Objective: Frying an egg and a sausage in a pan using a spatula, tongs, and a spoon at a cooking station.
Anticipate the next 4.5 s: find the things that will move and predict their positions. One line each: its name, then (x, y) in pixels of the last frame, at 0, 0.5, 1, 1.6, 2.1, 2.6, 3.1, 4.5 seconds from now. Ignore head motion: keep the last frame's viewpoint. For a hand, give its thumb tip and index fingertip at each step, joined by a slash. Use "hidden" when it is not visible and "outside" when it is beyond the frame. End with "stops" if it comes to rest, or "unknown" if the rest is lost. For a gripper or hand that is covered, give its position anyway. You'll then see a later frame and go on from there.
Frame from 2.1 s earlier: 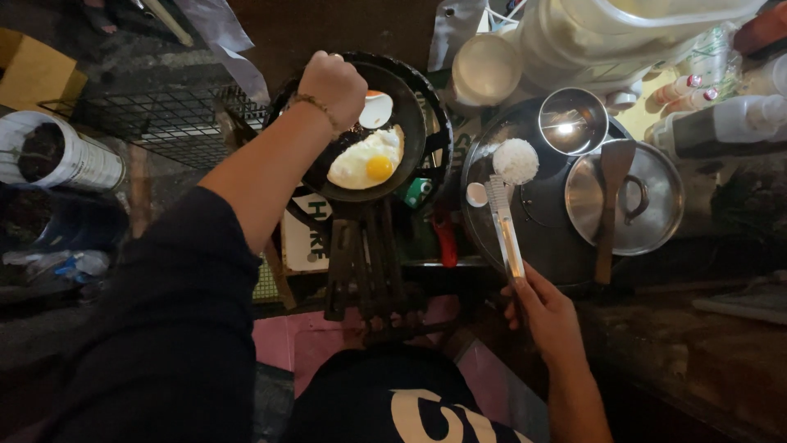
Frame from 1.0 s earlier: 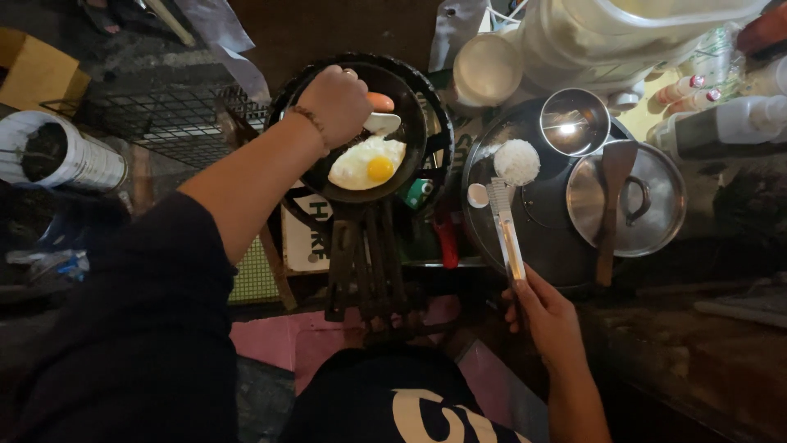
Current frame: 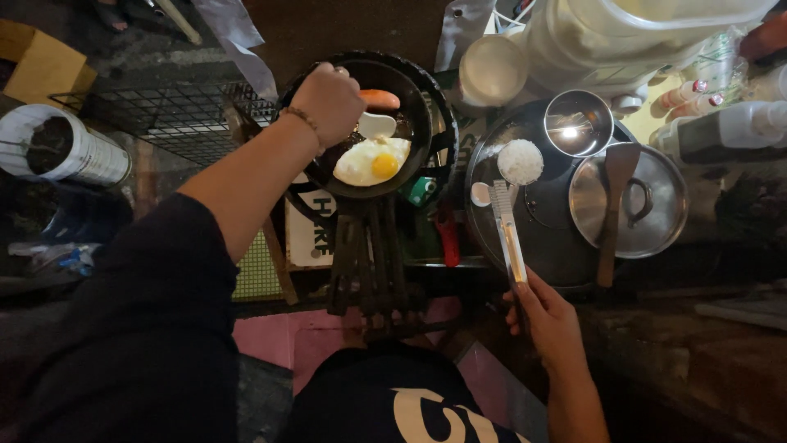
white plastic rice paddle: (374, 124) (368, 124) (362, 124) (360, 126) (354, 126) (350, 128) (351, 131) (317, 97)
metal tongs: (509, 240) (511, 240) (511, 239) (508, 238) (507, 240) (506, 241) (506, 239) (411, 153)
sausage: (371, 98) (371, 98) (371, 98) (371, 98) (371, 98) (371, 98) (371, 98) (354, 105)
left hand: (348, 108)/(339, 120) (330, 122)/(327, 127) (326, 116)/(327, 119) (327, 112)/(335, 115) (318, 117)/(314, 123) (313, 112)/(304, 130) (311, 116)/(307, 132) (298, 115)/(292, 129)
right hand: (520, 287)/(519, 264) (521, 287)/(521, 265) (521, 286)/(521, 264) (519, 287)/(519, 265) (519, 288)/(519, 265) (517, 288)/(517, 267) (518, 285)/(517, 264) (417, 168)/(424, 159)

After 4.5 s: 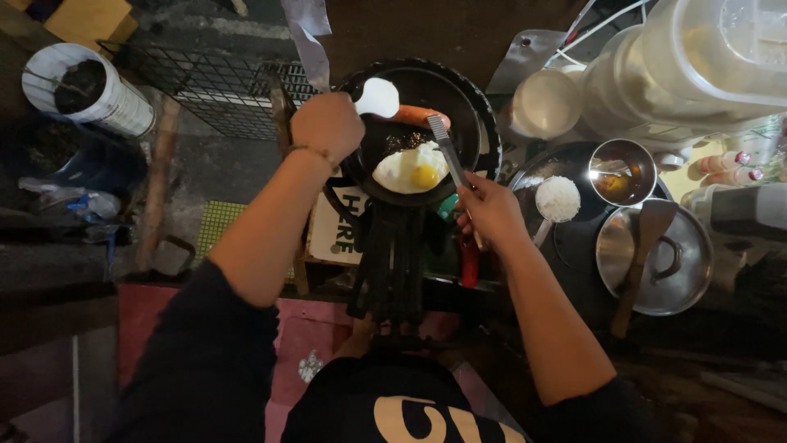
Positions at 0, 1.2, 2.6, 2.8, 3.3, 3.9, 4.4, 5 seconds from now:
white plastic rice paddle: (375, 98) (377, 106) (290, 155) (340, 144) (369, 159) (372, 168) (375, 153) (381, 149)
metal tongs: (456, 172) (447, 151) (495, 117) (512, 138) (542, 220) (536, 221) (536, 225) (538, 228)
left hand: (352, 113)/(342, 125) (356, 124)/(348, 123) (255, 192)/(261, 187) (298, 179)/(303, 167) (335, 156)/(341, 157) (349, 164)/(341, 169) (343, 148)/(337, 155) (351, 135)/(347, 147)
right hand: (460, 188)/(466, 180) (450, 187)/(455, 171) (515, 136)/(523, 129) (537, 170)/(542, 154) (561, 268)/(562, 246) (553, 273)/(558, 249) (552, 278)/(560, 254) (553, 283)/(556, 259)

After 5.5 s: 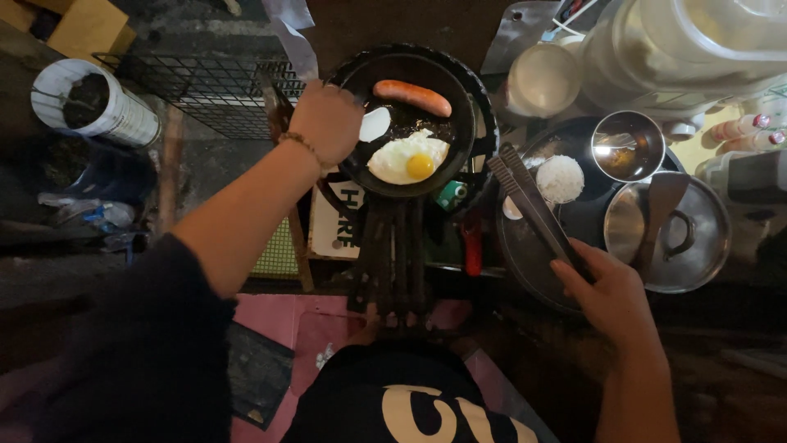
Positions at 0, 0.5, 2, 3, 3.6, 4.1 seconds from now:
white plastic rice paddle: (374, 124) (390, 133) (435, 131) (433, 140) (441, 129) (425, 92)
metal tongs: (539, 212) (539, 219) (554, 236) (557, 243) (554, 243) (561, 260)
left hand: (346, 124)/(346, 127) (362, 127)/(359, 132) (425, 105)/(425, 112) (439, 110)/(437, 120) (443, 105)/(444, 103) (379, 97)/(390, 91)
right hand: (558, 268)/(562, 242) (556, 272)/(568, 247) (570, 292)/(578, 268) (570, 300)/(580, 276) (569, 300)/(577, 276) (561, 300)/(579, 289)

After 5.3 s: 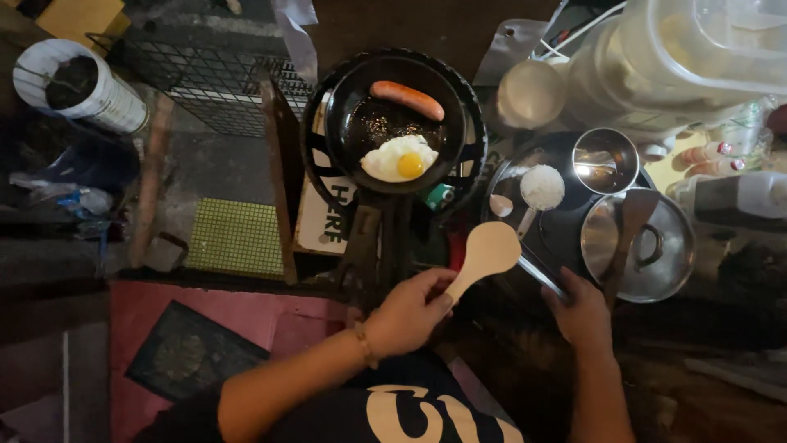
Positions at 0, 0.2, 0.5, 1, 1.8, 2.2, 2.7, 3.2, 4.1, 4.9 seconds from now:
white plastic rice paddle: (487, 253) (477, 227) (479, 210) (431, 112) (408, 129) (402, 116) (387, 126) (383, 126) (440, 128) (427, 160)
metal tongs: (536, 272) (512, 259) stops
left hand: (452, 297)/(461, 277) (451, 279)/(455, 259) (449, 274)/(448, 247) (357, 271)/(339, 256) (334, 266)/(338, 255) (333, 267)/(337, 257) (337, 270)/(344, 251) (336, 268)/(344, 251) (334, 264)/(338, 256) (329, 261)/(332, 253)
right hand: (545, 289)/(562, 271) (535, 262)/(539, 252) (452, 252)/(456, 268) (465, 124)/(463, 119) (442, 110)/(445, 118) (429, 110)/(433, 114) (427, 108)/(362, 78) (430, 108)/(371, 90) (471, 115)/(478, 125) (442, 143)/(448, 149)

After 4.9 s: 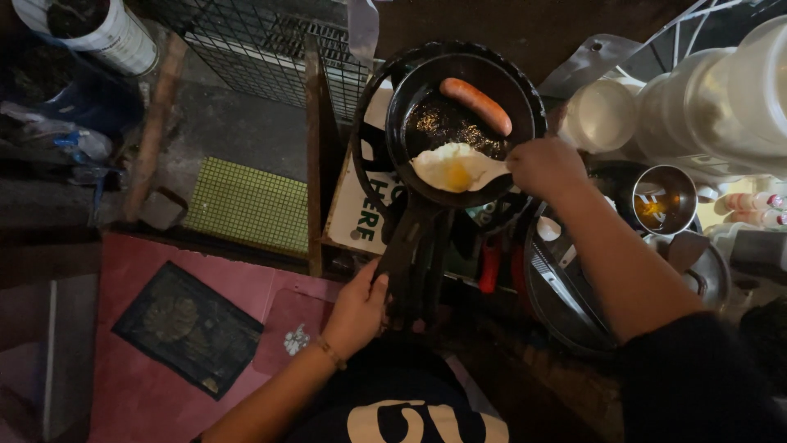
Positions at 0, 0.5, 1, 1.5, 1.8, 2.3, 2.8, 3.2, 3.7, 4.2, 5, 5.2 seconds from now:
white plastic rice paddle: (487, 172) (488, 184) (495, 123) (457, 137) (447, 134) (431, 141) (460, 121) (465, 197) (441, 188) (463, 195) (479, 194) (479, 189)
right hand: (509, 158)/(510, 164) (519, 168)/(527, 178) (535, 117)/(525, 119) (495, 117)/(445, 87) (490, 122)/(477, 122) (471, 119)/(452, 118) (488, 124)/(500, 110) (493, 186)/(502, 195) (456, 193)/(478, 210) (490, 189)/(507, 201) (501, 195)/(520, 212) (496, 193)/(517, 207)

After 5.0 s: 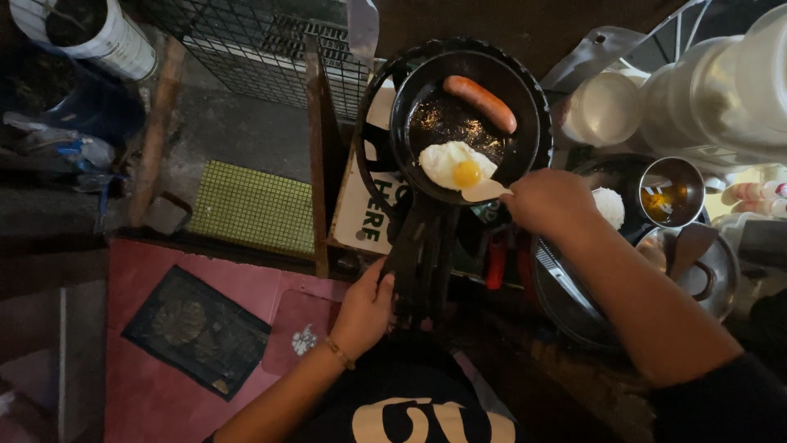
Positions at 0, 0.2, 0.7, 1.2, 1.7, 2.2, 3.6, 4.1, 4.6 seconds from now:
white plastic rice paddle: (484, 191) (484, 186) (485, 183) (481, 182) (505, 166) (486, 159) (457, 136) (435, 143) (499, 91)
right hand: (507, 191)/(526, 208) (501, 189)/(522, 203) (503, 189)/(518, 195) (497, 189)/(505, 191) (539, 161)/(540, 169) (521, 158)/(518, 160) (489, 125)/(489, 131) (463, 127)/(466, 128) (536, 102)/(538, 98)

